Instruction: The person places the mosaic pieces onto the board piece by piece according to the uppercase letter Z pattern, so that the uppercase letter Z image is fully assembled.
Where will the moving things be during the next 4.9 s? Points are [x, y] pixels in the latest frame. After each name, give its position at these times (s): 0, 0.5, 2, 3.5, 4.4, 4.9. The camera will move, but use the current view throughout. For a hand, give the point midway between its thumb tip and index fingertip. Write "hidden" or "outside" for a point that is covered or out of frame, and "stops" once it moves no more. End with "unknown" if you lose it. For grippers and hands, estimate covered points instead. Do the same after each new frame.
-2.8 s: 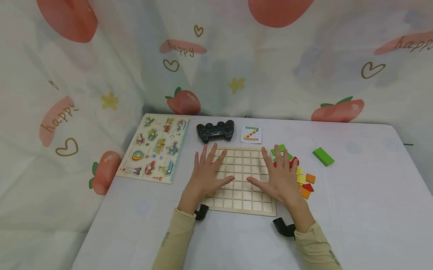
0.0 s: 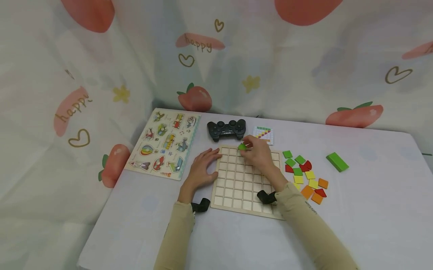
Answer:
green square tile: [242, 147] [233, 151] stops
green square tile: [288, 154] [288, 154] [290, 151] [240, 152] stops
green square tile: [300, 160] [300, 160] [300, 160] [300, 160] [300, 159] [292, 153]
right hand: [250, 145] [240, 150] [295, 150] [248, 155] [306, 160] [299, 152]

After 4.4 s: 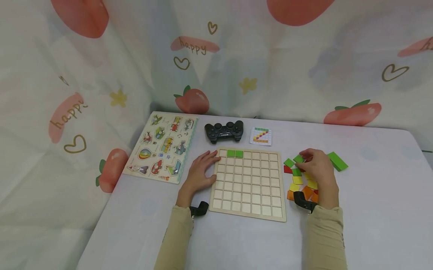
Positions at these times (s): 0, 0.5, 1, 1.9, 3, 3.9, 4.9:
green square tile: [298, 159] [290, 153] [251, 154] stops
green square tile: [289, 163] [289, 163] [289, 163] hidden [286, 161] [266, 153] [256, 155]
right hand: [304, 160] [298, 152] [260, 153] [270, 149] [292, 159] [272, 152] [279, 152]

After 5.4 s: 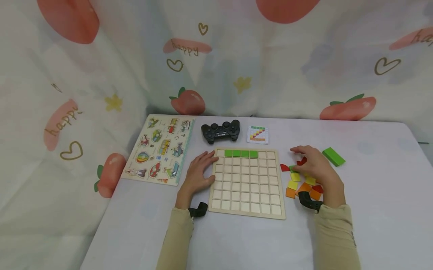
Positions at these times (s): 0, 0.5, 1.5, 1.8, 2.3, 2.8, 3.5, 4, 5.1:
green square tile: [292, 168] [290, 158] [262, 153] stops
red quarter-circle tile: [304, 160] [304, 160] [304, 160] [304, 160] [304, 160] [305, 159] [306, 158] [274, 154] [262, 161]
right hand: [297, 159] [299, 156] [273, 153] [272, 153] [267, 153] [294, 150] [310, 158] [284, 152] [286, 154]

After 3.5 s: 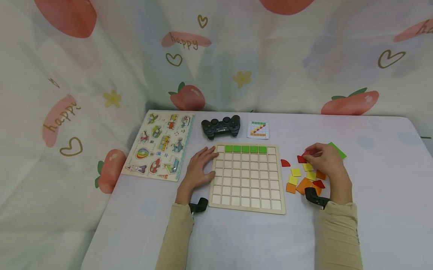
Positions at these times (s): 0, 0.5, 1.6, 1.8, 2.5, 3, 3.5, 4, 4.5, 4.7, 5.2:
red quarter-circle tile: [306, 154] [274, 150] [262, 157] stops
red quarter-circle tile: [302, 160] hidden hidden [301, 160] [286, 154] [262, 161] [253, 164] stops
right hand: [311, 154] [285, 148] [287, 150] [304, 154] [292, 153] [271, 159] [263, 163] [274, 156] [324, 177] [327, 183] [322, 182]

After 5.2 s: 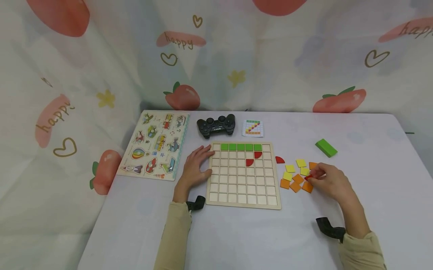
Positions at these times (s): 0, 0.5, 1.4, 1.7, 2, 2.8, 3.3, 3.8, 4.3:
red quarter-circle tile: [309, 178] [253, 170] [240, 170] stops
red quarter-circle tile: [280, 160] [280, 160] [280, 160] [280, 160] [279, 158] [278, 156] [243, 170] [232, 179] [232, 179]
right hand: [315, 178] [260, 168] [248, 168] [250, 167] [280, 155] [283, 156] [251, 169] [239, 179] [256, 161]

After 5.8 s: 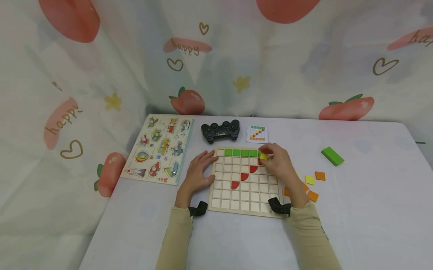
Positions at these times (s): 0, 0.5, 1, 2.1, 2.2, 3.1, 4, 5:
yellow square tile: [264, 156] [253, 160] stops
yellow square tile: [295, 176] [295, 176] hidden [293, 166] [291, 165] [244, 166] stops
yellow square tile: [292, 184] [292, 184] [292, 184] [292, 184] [292, 184] [292, 184] [292, 184] [272, 168]
right hand: [269, 155] [258, 158] [268, 153] [298, 168] [297, 166] [251, 167] [288, 167] [277, 168]

